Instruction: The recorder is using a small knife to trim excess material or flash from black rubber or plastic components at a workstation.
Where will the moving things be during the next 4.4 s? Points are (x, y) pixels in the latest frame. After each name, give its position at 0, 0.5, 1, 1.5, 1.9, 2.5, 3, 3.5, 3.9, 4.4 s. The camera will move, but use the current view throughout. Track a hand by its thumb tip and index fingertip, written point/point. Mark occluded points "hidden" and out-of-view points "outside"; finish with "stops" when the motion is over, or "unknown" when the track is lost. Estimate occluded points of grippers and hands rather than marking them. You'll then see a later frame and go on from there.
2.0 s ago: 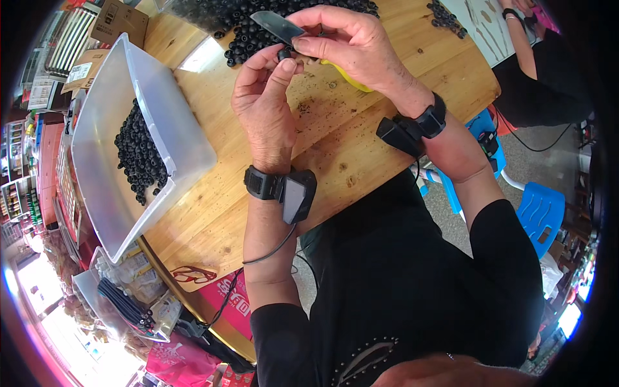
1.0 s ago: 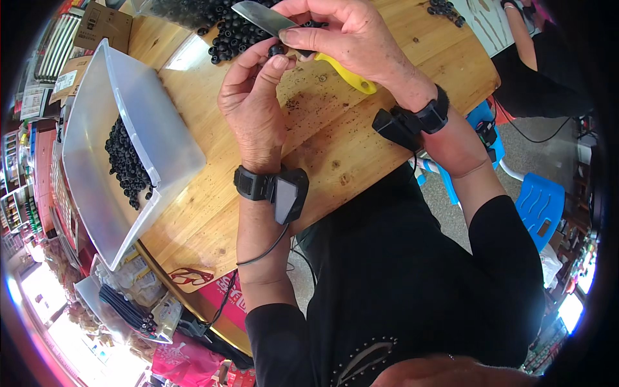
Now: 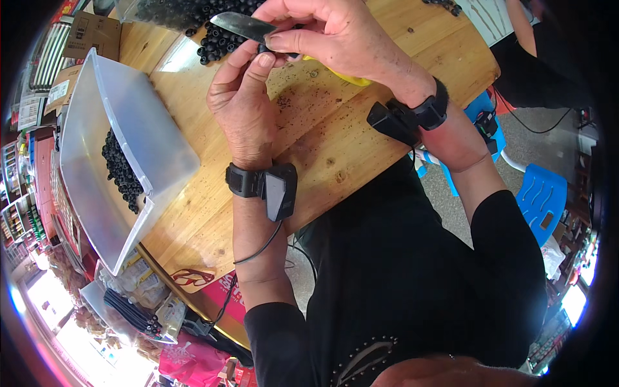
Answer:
small knife with yellow handle: (288, 42) (293, 36) (291, 36) (295, 37) (286, 40) (292, 37) (293, 38) (287, 52) (294, 36) (303, 9)
small black rubber cap: (264, 49) (271, 47) (277, 49) (269, 48) (266, 48) (265, 50) (266, 48) (167, 89) hidden hidden
left hand: (262, 60)/(258, 39) (272, 56)/(261, 36) (274, 58)/(266, 38) (270, 59)/(261, 33) (263, 60)/(260, 40) (264, 61)/(259, 34) (265, 59)/(262, 35) (181, 93)/(151, 82) (106, 149)/(84, 147) (253, 63)/(246, 58)
right hand: (268, 38)/(259, 24) (269, 33)/(261, 18) (270, 32)/(263, 20) (267, 23)/(254, 13) (268, 39)/(258, 23) (267, 22)/(256, 11) (267, 24)/(257, 13) (258, 39)/(249, 27) (262, 20)/(255, 10) outside

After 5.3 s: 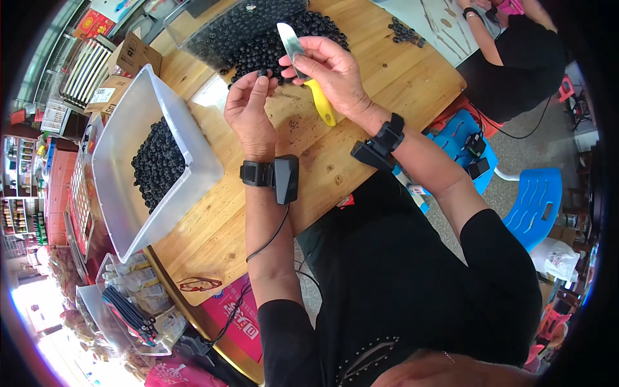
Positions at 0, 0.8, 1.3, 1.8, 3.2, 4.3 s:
small knife with yellow handle: (305, 74) (293, 82) (288, 86) stops
small black rubber cap: (263, 74) (251, 87) (264, 85) (270, 86) (279, 93) (276, 90)
left hand: (261, 79)/(259, 73) (244, 95)/(247, 78) (258, 93)/(260, 77) (265, 93)/(269, 77) (275, 100)/(273, 84) (275, 97)/(270, 80)
right hand: (297, 58)/(290, 43) (290, 80)/(281, 62) (276, 86)/(269, 74) (283, 82)/(272, 69) (281, 84)/(273, 75) (282, 83)/(272, 78)

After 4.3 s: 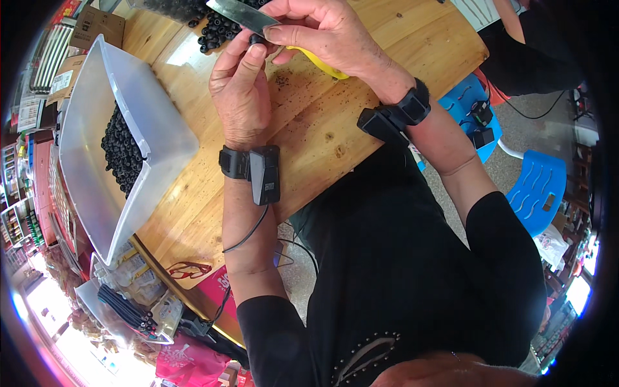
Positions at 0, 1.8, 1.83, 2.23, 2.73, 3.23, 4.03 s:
small knife with yellow handle: (279, 35) (287, 28) (287, 26) (291, 26) (295, 21) stops
left hand: (256, 49)/(249, 28) (266, 52)/(264, 26) (266, 52)/(264, 26) (273, 54)/(266, 26) (252, 46)/(238, 29) (91, 96)/(67, 95) (245, 36)/(238, 38)
right hand: (266, 30)/(251, 24) (272, 19)/(261, 14) (273, 18)/(261, 14) (278, 12)/(266, 10) (280, 7)/(270, 5) (282, 9)/(271, 6) (281, 6)/outside

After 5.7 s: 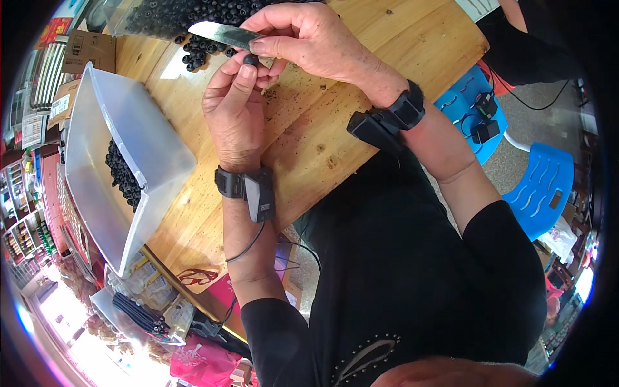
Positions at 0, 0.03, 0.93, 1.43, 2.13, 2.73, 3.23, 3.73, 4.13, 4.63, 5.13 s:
left hand: (244, 68)/(249, 51) (243, 68)/(249, 51) (254, 69)/(257, 53) (259, 69)/(255, 50) (255, 67)/(251, 47) (254, 67)/(251, 47) (260, 68)/(255, 48) stops
right hand: (254, 44)/(241, 34) (253, 44)/(241, 35) (255, 46)/(244, 37) (257, 48)/(246, 44) (258, 49)/(247, 43) (258, 48)/(246, 43) (255, 42)/(247, 37) (257, 43)/(244, 37) (257, 55)/(245, 46) (256, 36)/(242, 29) (258, 34)/(242, 27)

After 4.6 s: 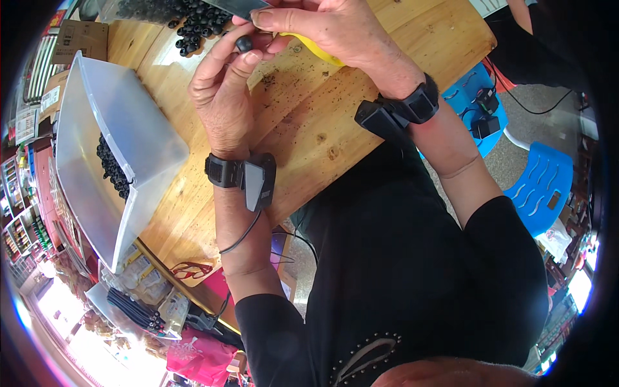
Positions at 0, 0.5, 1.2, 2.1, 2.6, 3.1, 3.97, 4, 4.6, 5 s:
small knife with yellow handle: (268, 22) (270, 21) (288, 6) (288, 3) (290, 6) (293, 5) (292, 1) (292, 1) (276, 22) (269, 29)
small black rubber cap: (244, 44) (241, 45) (102, 85) hidden hidden hidden hidden hidden hidden hidden
left hand: (253, 53)/(249, 23) (256, 53)/(248, 22) (116, 84)/(101, 83) (180, 78)/(157, 68) (168, 73)/(169, 71) (109, 87)/(102, 88) (231, 38)/(216, 41) (231, 38)/(216, 41) (250, 51)/(242, 29) (255, 49)/(245, 32)
right hand: (255, 16)/(240, 10) (256, 15)/(240, 8) outside outside outside outside outside outside (258, 22)/(241, 8) (261, 31)/(241, 17)

